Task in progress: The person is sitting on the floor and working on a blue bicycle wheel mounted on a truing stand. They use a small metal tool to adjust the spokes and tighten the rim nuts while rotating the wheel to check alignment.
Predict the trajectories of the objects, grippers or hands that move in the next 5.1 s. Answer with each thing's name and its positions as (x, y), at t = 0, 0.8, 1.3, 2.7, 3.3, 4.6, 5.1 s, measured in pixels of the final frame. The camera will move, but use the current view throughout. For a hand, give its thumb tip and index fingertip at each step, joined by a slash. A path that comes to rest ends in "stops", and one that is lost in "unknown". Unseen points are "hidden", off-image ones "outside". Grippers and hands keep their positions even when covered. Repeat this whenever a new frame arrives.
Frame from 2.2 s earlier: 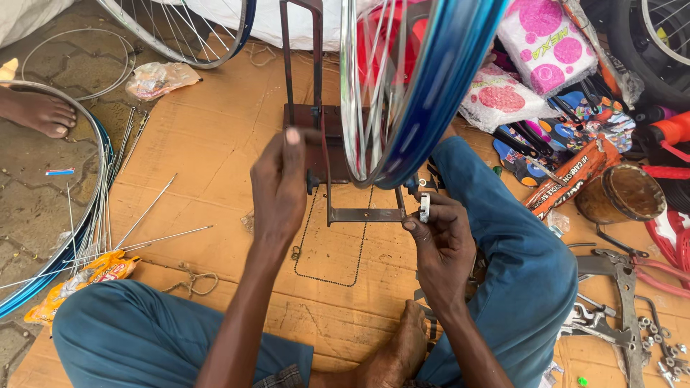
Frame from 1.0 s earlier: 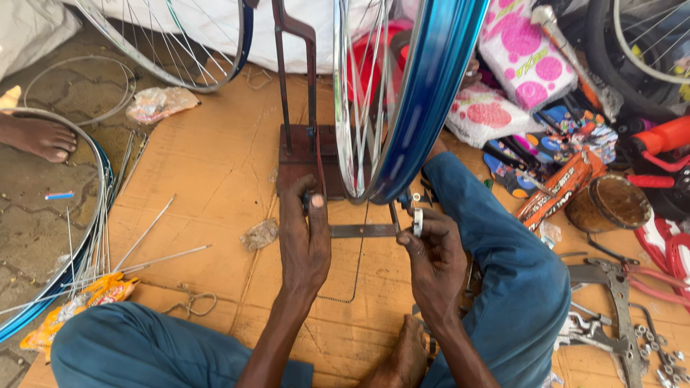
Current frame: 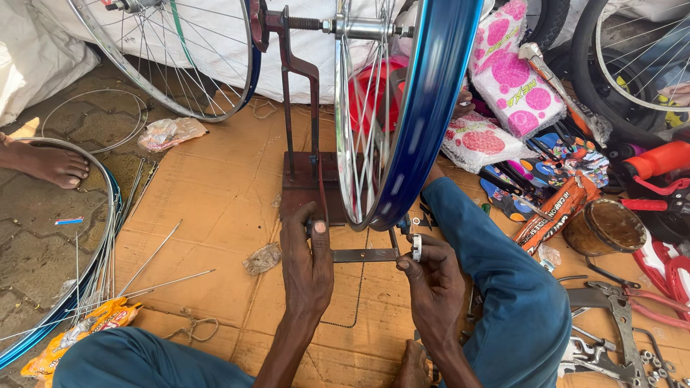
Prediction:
blue spoked bicycle wheel: (399, 102) (399, 102) (399, 102) (375, 129) (404, 103) (384, 96) (384, 96)
small round silver spoke wrench: (416, 248) (415, 253) (417, 252) (423, 250) hidden (344, 263) (344, 263)
left hand: (319, 225)/(315, 208) (318, 226)/(313, 209) (324, 227)/(319, 208) (368, 238)/(360, 224) (369, 236)/(361, 221) (274, 13)/(271, 17) (313, 84)/(309, 82)
right hand: (402, 262)/(412, 254) (400, 268)/(410, 260) (399, 269)/(409, 265) (397, 272)/(408, 261) (395, 278)/(403, 271) (461, 8)/(467, 21) outside

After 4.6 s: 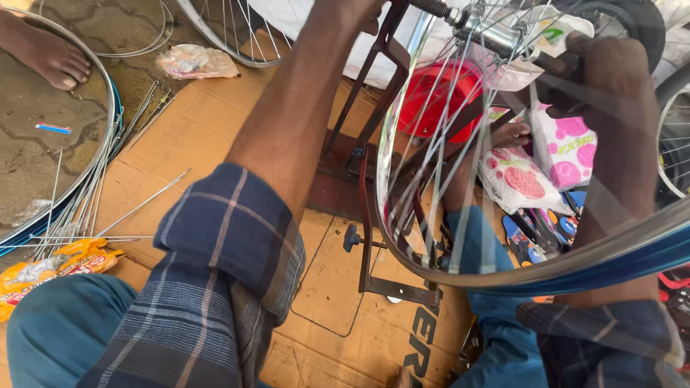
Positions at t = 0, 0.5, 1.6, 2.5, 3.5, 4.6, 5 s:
blue spoked bicycle wheel: (517, 135) (517, 135) (517, 135) (530, 150) (533, 160) (529, 137) (535, 139)
left hand: outside (426, 89)/(418, 83) (460, 299)/(460, 268) (655, 103)/(623, 100) (583, 261)/(510, 202) (380, 166)/(397, 176) (538, 224)/(513, 153)
right hand: (574, 45)/(572, 61) (607, 14)/(584, 22) (605, 13)/(588, 47) (597, 25)/(578, 52) (594, 36)/(576, 56) (595, 24)/(576, 42) (593, 26)/(577, 45)

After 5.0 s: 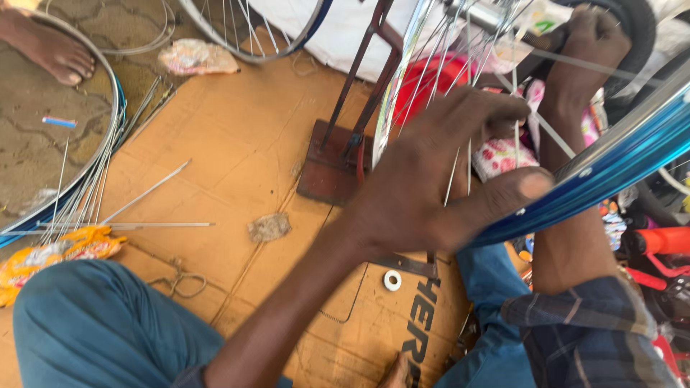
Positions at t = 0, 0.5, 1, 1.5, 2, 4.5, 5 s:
blue spoked bicycle wheel: (523, 108) (531, 80) (522, 98) (528, 106) (526, 92) stops
left hand: (525, 185)/(503, 124) (561, 169)/(568, 139) (367, 144)/(376, 165) (441, 254)/(412, 234) (504, 90)/(480, 92) unknown
right hand: (583, 18)/(568, 36) (578, 12)/(559, 31) (585, 10)/(570, 20) (583, 12)/(569, 30) (576, 14)/(558, 31) outside/(556, 26) (579, 6)/(559, 23)

